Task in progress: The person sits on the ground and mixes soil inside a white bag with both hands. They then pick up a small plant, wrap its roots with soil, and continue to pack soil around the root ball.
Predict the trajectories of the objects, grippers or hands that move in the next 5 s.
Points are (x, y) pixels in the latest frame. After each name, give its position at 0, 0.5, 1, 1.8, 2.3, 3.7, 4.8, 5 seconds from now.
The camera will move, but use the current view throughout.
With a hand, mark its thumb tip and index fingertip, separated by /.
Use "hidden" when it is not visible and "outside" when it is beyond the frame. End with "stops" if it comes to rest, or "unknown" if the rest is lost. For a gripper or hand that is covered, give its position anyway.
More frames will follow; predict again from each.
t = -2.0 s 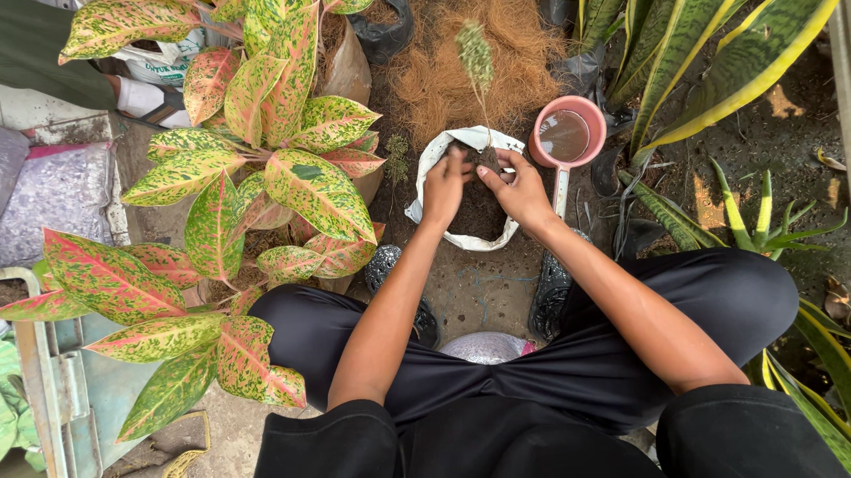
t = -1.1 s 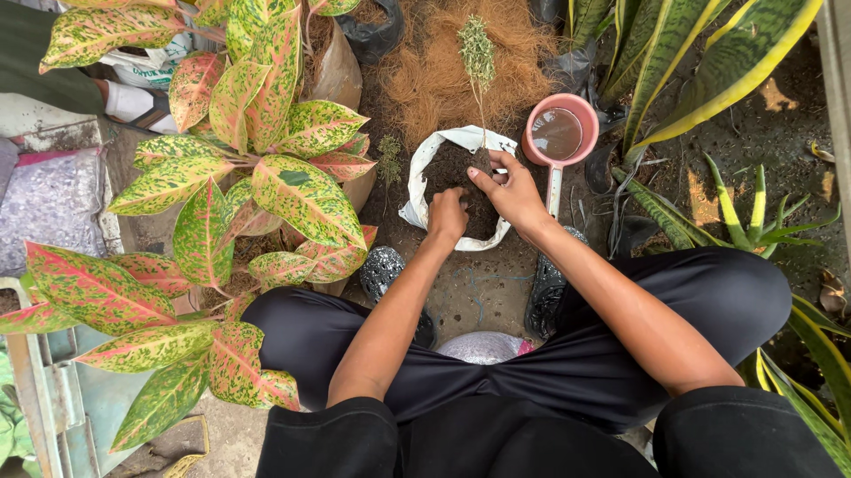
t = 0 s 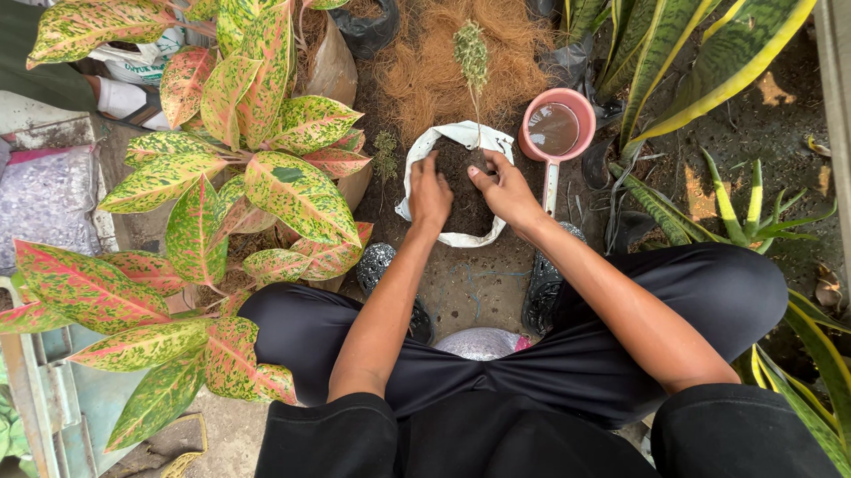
small variegated plant with soil root ball: (476, 106) (478, 108) (479, 109) (475, 111) (469, 119) (459, 109) (424, 149) (419, 150)
left hand: (439, 179)/(432, 153) (410, 190)/(394, 176) (477, 205)/(449, 157) (459, 179)/(459, 181) (461, 166)/(467, 168) (466, 184)/(470, 172) (434, 144)/(466, 151) (439, 145)/(458, 157)
right hand: (470, 172)/(474, 158) (470, 173)/(482, 154) (474, 167)/(482, 150) (499, 145)/(466, 155) (485, 150)/(467, 161) (479, 190)/(486, 152) (461, 200)/(473, 172) (458, 200)/(482, 167)

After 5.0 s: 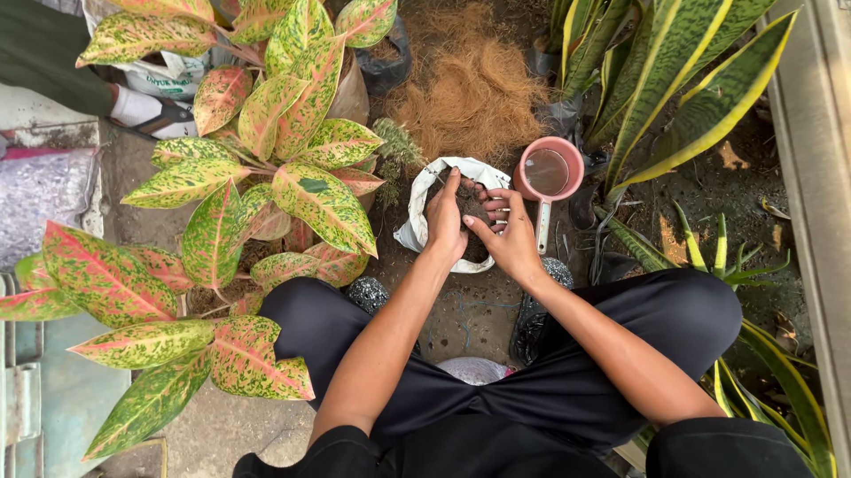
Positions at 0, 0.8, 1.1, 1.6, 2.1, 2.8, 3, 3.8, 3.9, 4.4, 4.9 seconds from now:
small variegated plant with soil root ball: (433, 174) (429, 176) (430, 176) (429, 179) (429, 176) (431, 170) (434, 169) (418, 183) (420, 181) (437, 174) (473, 205)
left hand: (452, 172)/(467, 184) (461, 177)/(462, 203) (465, 180)/(457, 208) (465, 179)/(461, 204) (466, 183)/(461, 206) (465, 174)/(467, 198) (462, 167)/(474, 192) (450, 174)/(456, 200) (456, 176)/(458, 201) (469, 173)/(478, 201) (493, 205)/(492, 205)
right hand: (467, 221)/(490, 194) (471, 222)/(463, 213) (468, 225)/(462, 218) (468, 227)/(462, 215) (469, 226)/(460, 216) (472, 219)/(467, 197) (479, 209)/(471, 196) (480, 208)/(468, 197) (481, 206)/(463, 199) (507, 193)/(465, 205) (505, 195)/(469, 200)

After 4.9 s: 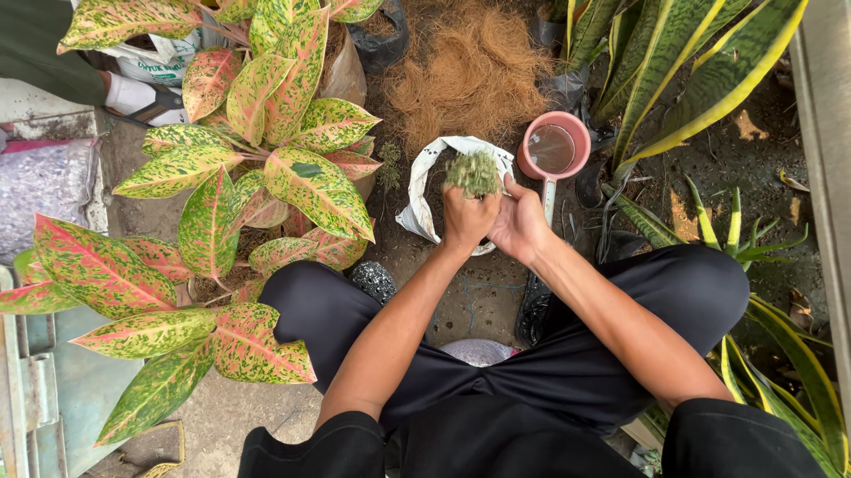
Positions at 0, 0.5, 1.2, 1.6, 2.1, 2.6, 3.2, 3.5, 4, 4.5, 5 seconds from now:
small variegated plant with soil root ball: (473, 186) (434, 162) (456, 173) (449, 150) (440, 158) (437, 161) (459, 169) (477, 181) (473, 194) (471, 187) (472, 183)
left hand: (495, 185)/(493, 185) (476, 158)/(480, 190) (497, 170)/(506, 190) (491, 164)/(511, 161) (479, 162)/(495, 149) (485, 158)/(503, 171) (509, 177)/(510, 204) (512, 192)/(513, 199) (520, 191)/(511, 196) (509, 188)/(510, 200) (506, 192)/(509, 201)
right hand: (507, 175)/(469, 180) (520, 173)/(464, 180) (502, 166)/(473, 171) (510, 155)/(478, 166) (521, 158)/(485, 174) (527, 171)/(489, 167) (514, 172)/(477, 177) (504, 179)/(477, 179) (500, 177)/(472, 175) (501, 177)/(474, 178) (497, 183)/(477, 182)

